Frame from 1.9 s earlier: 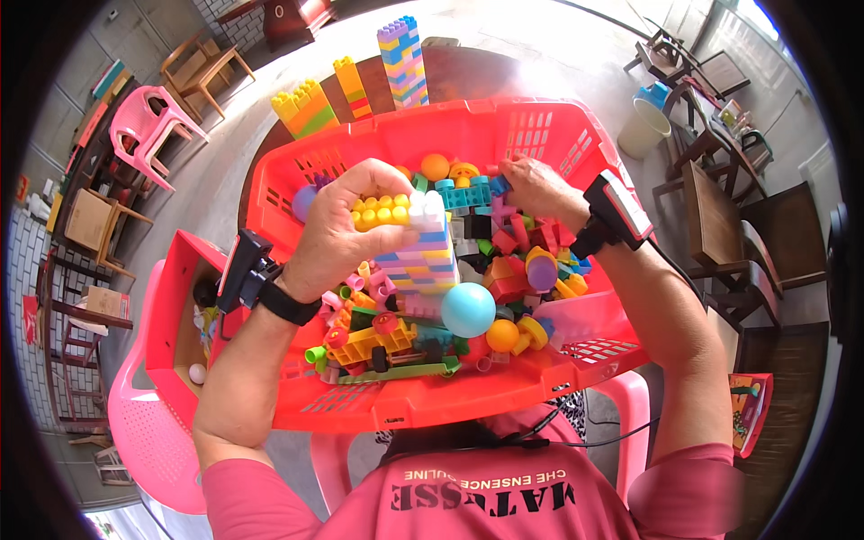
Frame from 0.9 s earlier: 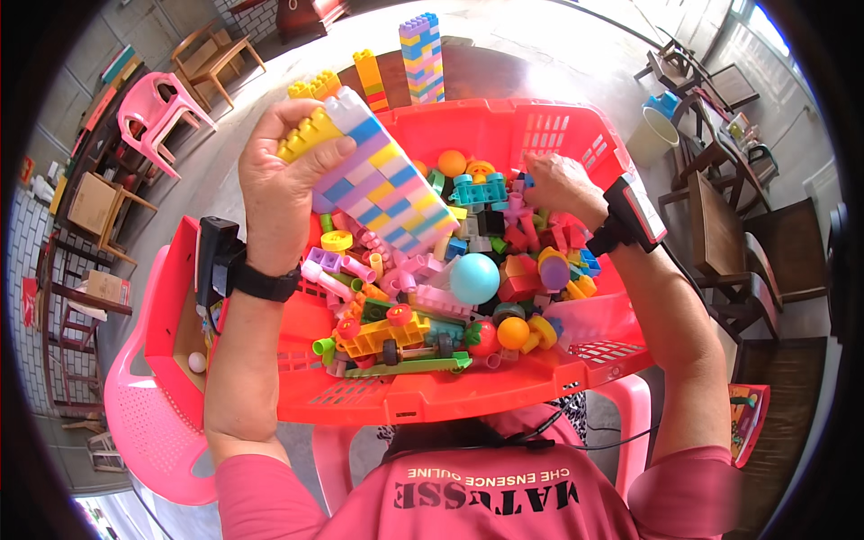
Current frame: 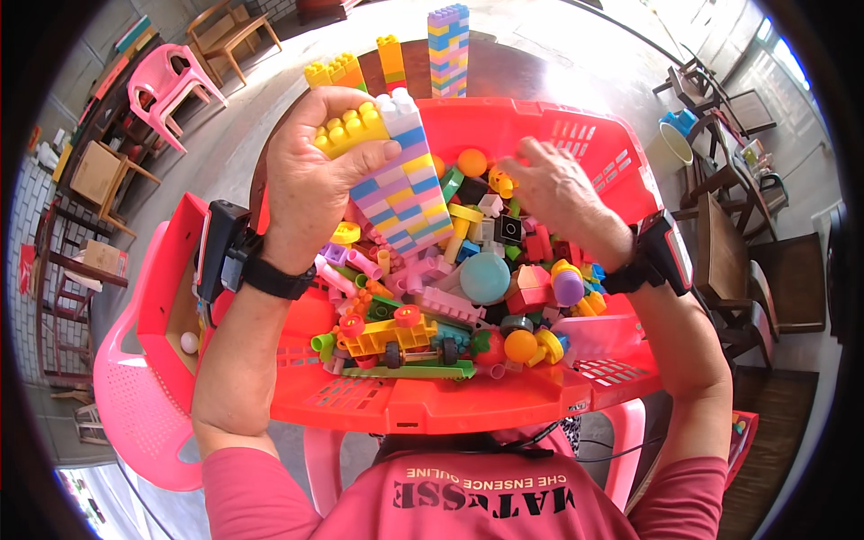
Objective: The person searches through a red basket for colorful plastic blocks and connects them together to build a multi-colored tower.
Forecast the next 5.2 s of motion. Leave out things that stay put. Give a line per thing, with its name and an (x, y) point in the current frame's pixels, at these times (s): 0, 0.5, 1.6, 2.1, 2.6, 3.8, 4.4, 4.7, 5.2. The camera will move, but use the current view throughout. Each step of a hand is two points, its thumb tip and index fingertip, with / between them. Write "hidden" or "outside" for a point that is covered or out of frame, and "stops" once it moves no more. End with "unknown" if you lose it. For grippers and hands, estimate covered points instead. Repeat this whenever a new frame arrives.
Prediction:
multicolored pastel block tower: (398, 178) (427, 210) (500, 238) (495, 230) (488, 219) (378, 193) (376, 190) (379, 189) (388, 191)
small white block: (490, 205) hidden (536, 198) (524, 216) hidden (337, 99) (327, 95) (326, 96) (337, 104)
left hand: (397, 146)/(370, 110) (442, 201)/(421, 148) (506, 267)/(496, 224) (514, 259)/(490, 213) (513, 242)/(486, 194) (396, 131)/(353, 75) (388, 128)/(344, 69) (392, 131)/(347, 71) (404, 143)/(360, 72)
right hand: (523, 189)/(504, 167) (508, 213)/(498, 195) (548, 214)/(542, 183) (529, 236)/(514, 198) (510, 222)/(496, 194) (538, 238)/(527, 229) (507, 235)/(496, 218) (527, 205)/(515, 196) (539, 217)/(532, 216)

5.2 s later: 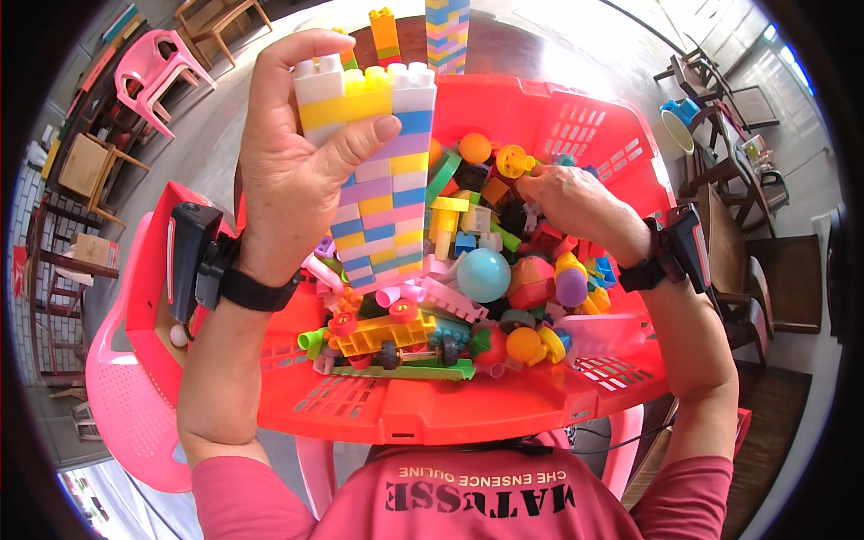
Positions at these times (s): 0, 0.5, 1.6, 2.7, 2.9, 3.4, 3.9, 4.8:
multicolored pastel block tower: (378, 182) (391, 192) (406, 191) (408, 193) (407, 191) (402, 186) (379, 186) (374, 192)
small white block: (319, 81) (362, 84) (348, 107) (349, 116) (346, 113) (339, 103) (328, 102) (315, 103)
pair of white blocks: hidden hidden hidden (514, 218) (512, 203) (506, 171) (604, 87) (604, 148)
left hand: (397, 125)/(346, 43) (424, 142)/(375, 46) (427, 156)/(380, 67) (420, 167)/(379, 76) (417, 166)/(375, 73) (419, 154)/(367, 60) (377, 129)/(354, 76) (351, 118)/(329, 78)
right hand: (541, 205)/(533, 204) (559, 219)/(559, 216) (521, 194)/(520, 185) (539, 189)/(537, 171) (503, 240)/(481, 219) (514, 178)/(491, 162) (589, 103)/(552, 63) (530, 128)/(536, 129)

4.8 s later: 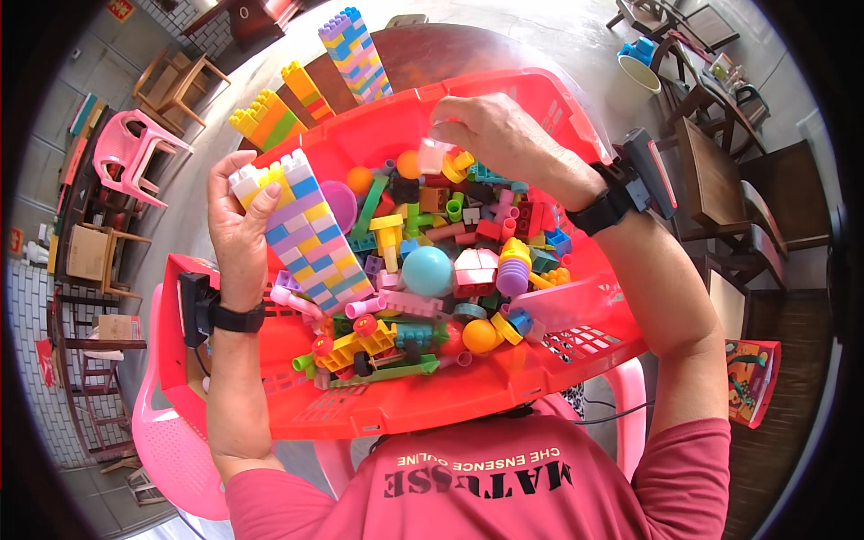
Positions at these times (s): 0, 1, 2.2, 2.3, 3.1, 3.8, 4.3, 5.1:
multicolored pastel block tower: (308, 236) (338, 194) stops
small white block: (244, 181) (325, 136) stops
pair of white blocks: (435, 151) (517, 68) (509, 85) (513, 82) (526, 80) (510, 73) (387, 204) (396, 243)
small yellow block: hidden hidden hidden hidden (523, 234) (470, 196) (403, 160) (410, 224)
left hand: (273, 184)/(250, 156) (519, 239)/(536, 237) (518, 236)/(532, 230) (530, 239)/(544, 227) (523, 202)/(531, 191) (475, 217)/(470, 175) (417, 176)/(396, 136) (431, 236)/(392, 170)
right hand: (433, 133)/(445, 129) (429, 56)/(420, 60) (458, 55)/(434, 61) (458, 52)/(433, 60) (441, 57)/(417, 73) (468, 50)/(436, 51) (425, 134)/(412, 140) (421, 238)/(419, 216)

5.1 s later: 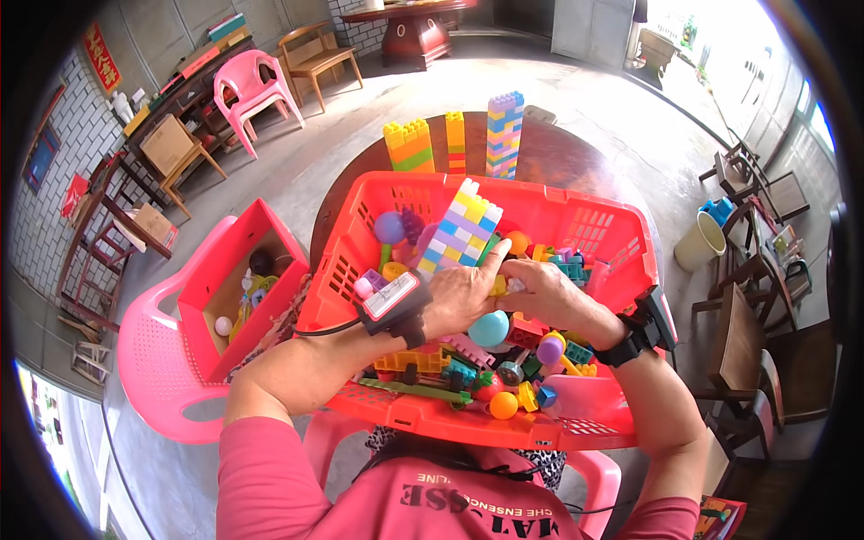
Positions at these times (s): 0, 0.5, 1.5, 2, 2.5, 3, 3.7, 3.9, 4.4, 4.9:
multicolored pastel block tower: (459, 235) (454, 257) (493, 272) (494, 266) (489, 271) (489, 280) (463, 258) stops
small white block: (468, 188) (471, 187) (502, 219) (498, 212) (492, 212) (482, 223) (447, 190) (447, 190) (454, 194) (454, 193)
pair of white blocks: (516, 285) (560, 263) (577, 260) hidden hidden hidden (547, 260) stops
small yellow block: (498, 285) (534, 227) (549, 234) (541, 233) (535, 229) (524, 237) (492, 197) (492, 198) (499, 205) (499, 201)
left hand: (507, 302)/(501, 238) (470, 231)/(450, 188) (483, 271)/(499, 231) (485, 262)/(497, 227) (504, 261)/(497, 229) (498, 264)/(489, 237) (470, 223)/(473, 210) (471, 221)/(475, 211) (457, 200)/(470, 201) (448, 189)/(466, 196)
right hand: (502, 299)/(507, 282) (540, 236)/(531, 234) (562, 226)/(558, 250) (556, 223)/(549, 227) (530, 246)/(545, 236) (516, 255)/(534, 243) (553, 244)/(536, 242) (549, 240)/(538, 239) (547, 248)/(539, 246) (544, 251)/(541, 246)

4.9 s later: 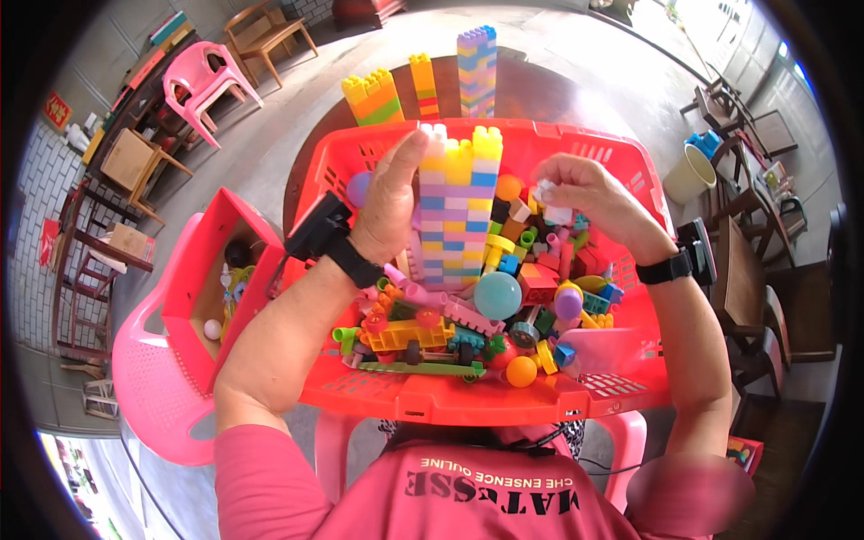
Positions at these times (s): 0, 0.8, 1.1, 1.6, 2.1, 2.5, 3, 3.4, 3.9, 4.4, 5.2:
multicolored pastel block tower: (455, 213) (449, 211) (453, 213) (462, 212) (421, 196) (416, 189) (388, 172) (400, 177) (448, 192) (486, 230) (489, 248)
small white block: (432, 139) (423, 138) (430, 139) (445, 138) (387, 112) (376, 104) (387, 107) (396, 111) (408, 115) (480, 160) (498, 183)
pair of white blocks: (551, 204) (566, 183) (565, 187) (559, 188) (563, 190) (556, 211) hidden hidden hidden hidden hidden
small yellow block: (487, 142) (478, 140) (484, 141) (498, 143) (438, 112) (427, 104) (442, 107) (455, 110) (473, 114) (534, 172) (568, 194)
small blue block: hidden hidden hidden hidden (509, 264) (509, 264) (509, 264) (509, 264) (523, 227) (548, 149) (526, 180)
light blue ball: (497, 296) (497, 296) (497, 296) (497, 296) (497, 296) (497, 296) (494, 297) (561, 216) (565, 254) stops
left hand: (425, 135)/(446, 141) (381, 117)/(437, 139) (430, 158)/(447, 142) (443, 150)/(457, 147) (375, 115)/(399, 110) (363, 104)/(392, 107) (329, 91)/(349, 90) (345, 94)/(372, 87) (404, 121)/(421, 137) (496, 185)/(485, 162) (512, 206)/(504, 171)
right hand: (543, 194)/(537, 189) (563, 191)/(564, 175) (563, 196)/(565, 181) (561, 194)/(556, 172) (557, 186)/(550, 171) (558, 216)/(552, 204) (523, 306)/(482, 282) (588, 231)/(562, 186) (513, 267)/(514, 244) (562, 168)/(558, 140) (536, 202)/(530, 160)

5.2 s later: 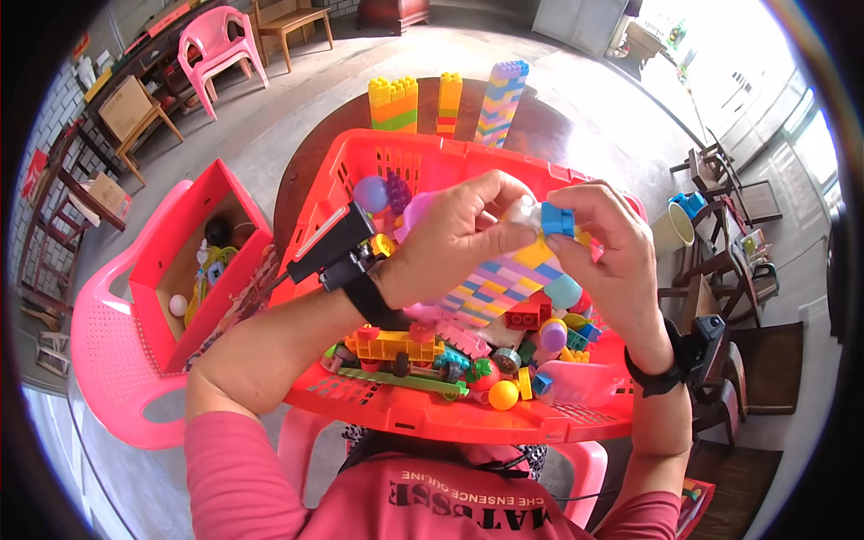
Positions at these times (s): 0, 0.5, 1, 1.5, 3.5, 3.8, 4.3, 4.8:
multicolored pastel block tower: (502, 274) (508, 279) (534, 291) (528, 300) (538, 290) (517, 282) (513, 291) (500, 278)
small white block: (521, 216) (514, 210) (534, 244) (540, 238) hidden hidden hidden hidden
small yellow block: (582, 238) (574, 240) (576, 272) hidden hidden hidden hidden hidden
small blue block: (558, 220) (550, 219) (560, 230) (569, 241) (576, 219) (556, 227) (544, 234) (525, 214)
left hand: (532, 239)/(527, 205) (534, 227)/(519, 210) (547, 267)/(537, 244) (550, 276)/(533, 258) (530, 290)/(531, 265) (518, 271)/(522, 264) (522, 285)/(521, 256) (517, 262)/(509, 238)
right hand: (553, 240)/(558, 202) (543, 236)/(550, 201) (551, 220)/(551, 218) (538, 257)/(551, 236) (553, 241)/(559, 211) (555, 238)/(547, 212) (548, 243)/(550, 220) (534, 246)/(540, 182)

